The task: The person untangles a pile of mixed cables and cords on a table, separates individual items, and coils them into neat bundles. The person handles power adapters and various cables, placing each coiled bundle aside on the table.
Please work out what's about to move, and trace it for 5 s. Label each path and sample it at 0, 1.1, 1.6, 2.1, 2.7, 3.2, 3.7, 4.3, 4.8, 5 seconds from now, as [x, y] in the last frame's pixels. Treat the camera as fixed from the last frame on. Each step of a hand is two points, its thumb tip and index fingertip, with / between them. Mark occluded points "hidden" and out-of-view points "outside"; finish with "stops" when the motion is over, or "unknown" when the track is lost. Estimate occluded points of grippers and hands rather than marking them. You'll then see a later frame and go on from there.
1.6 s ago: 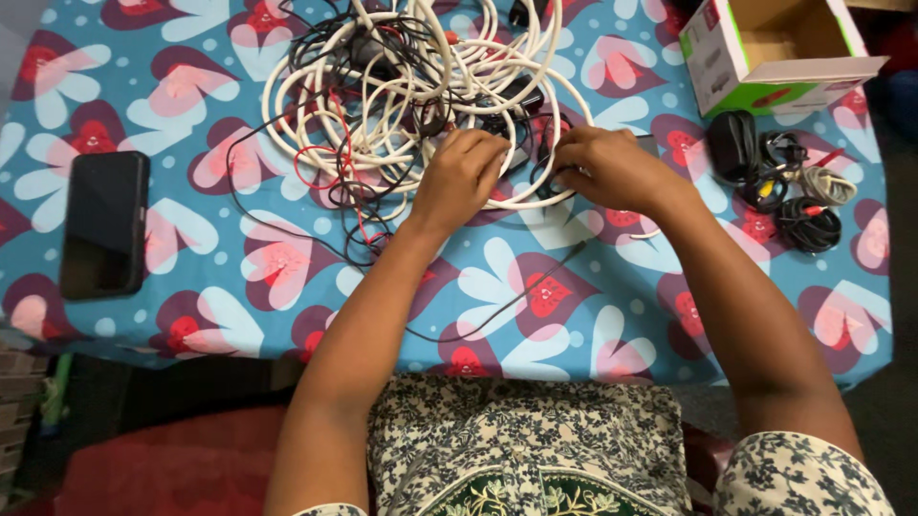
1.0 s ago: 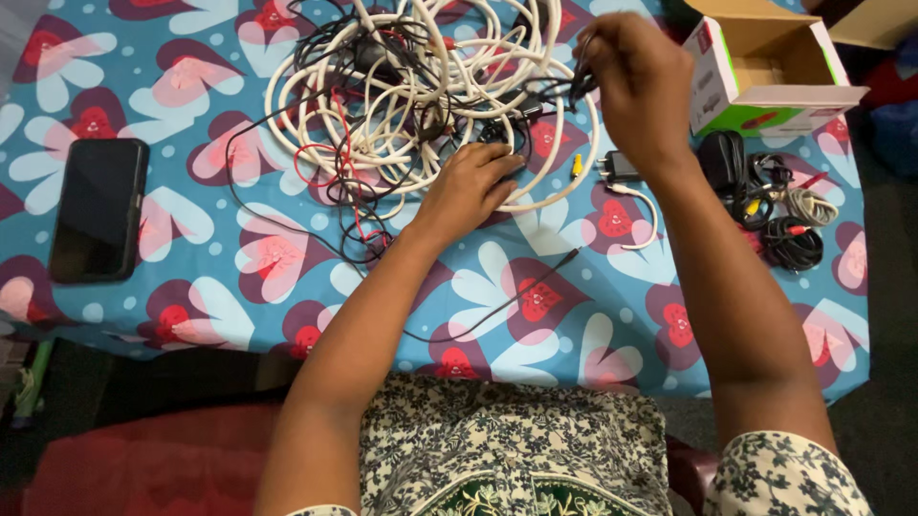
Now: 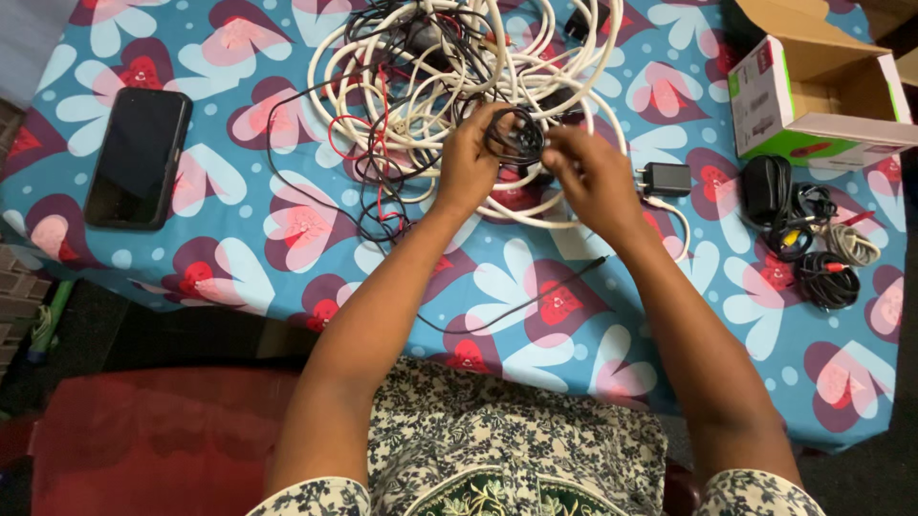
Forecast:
black USB cable: [515, 138] [545, 148] [550, 138] [588, 136] [594, 100] [535, 112] [556, 103] [589, 140] [575, 95] [560, 80]
left hand: [513, 122]/[517, 108] [493, 117]/[512, 131] [497, 111]/[512, 124] [456, 107]/[480, 151] [550, 156]/[529, 69] [499, 112]/[489, 104] [499, 113]/[493, 94] [561, 188]/[568, 109] [488, 126]/[502, 79] [479, 122]/[491, 96]
right hand: [546, 155]/[551, 136] [578, 158]/[576, 158] [562, 181]/[566, 152] [715, 97]/[696, 112] [679, 79]/[656, 91] [588, 132]/[593, 115] [649, 123]/[641, 112] [710, 133]/[710, 119] [695, 104]/[693, 94] [666, 103]/[654, 76]

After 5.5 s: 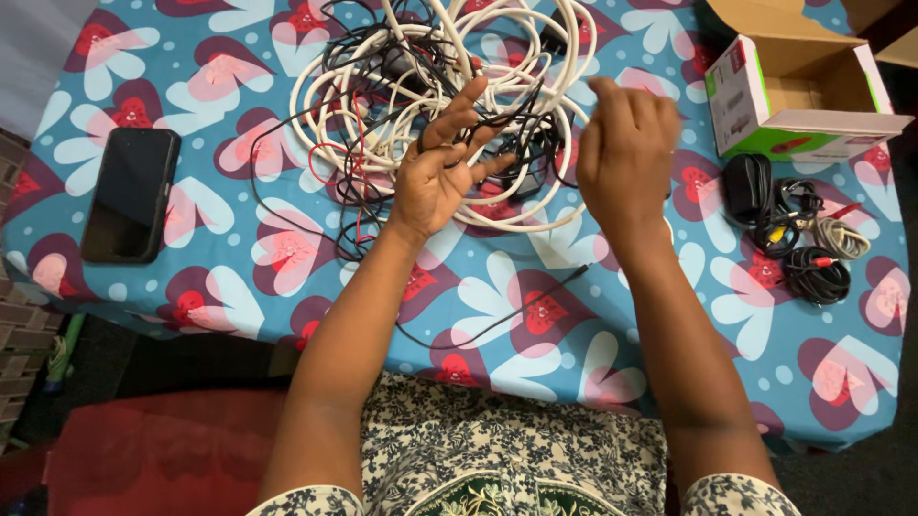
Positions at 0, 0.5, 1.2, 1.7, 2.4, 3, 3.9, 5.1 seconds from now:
black USB cable: [528, 118] [517, 130] [551, 117] [559, 112] [524, 106] [535, 112] [536, 106] [519, 128]
left hand: [460, 154]/[470, 112] [442, 135]/[437, 71] [420, 113]/[374, 48] [437, 127]/[432, 121] [386, 91]/[359, 48] [382, 96]/[358, 76] [387, 91]/[381, 91] [416, 116]/[405, 77]
right hand: [594, 125]/[591, 92] [558, 160]/[560, 146] [699, 71]/[712, 78] [761, 43]/[769, 56] [681, 106]/[688, 114] [709, 109]/[718, 120] [698, 129]/[702, 133] [560, 147]/[563, 157]

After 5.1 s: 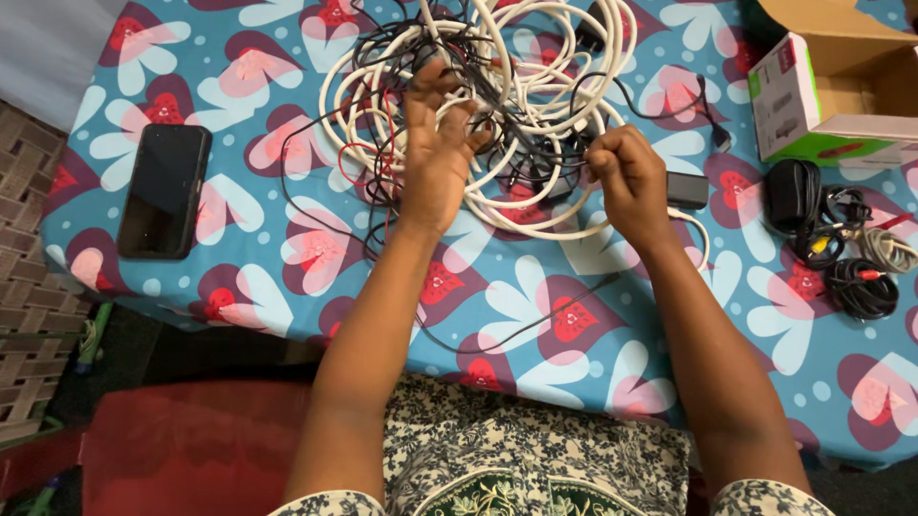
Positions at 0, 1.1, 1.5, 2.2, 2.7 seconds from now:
black USB cable: [552, 129] [549, 99] [567, 119] [511, 165] [559, 96]
left hand: [447, 116]/[437, 76] [444, 111]/[442, 102] [351, 96]/[365, 91] [415, 118]/[417, 111] [414, 101]/[424, 90]
right hand: [593, 149]/[596, 159] [556, 198]/[546, 193] [761, 118]/[752, 121] [597, 149]/[596, 136] [666, 102]/[667, 102]

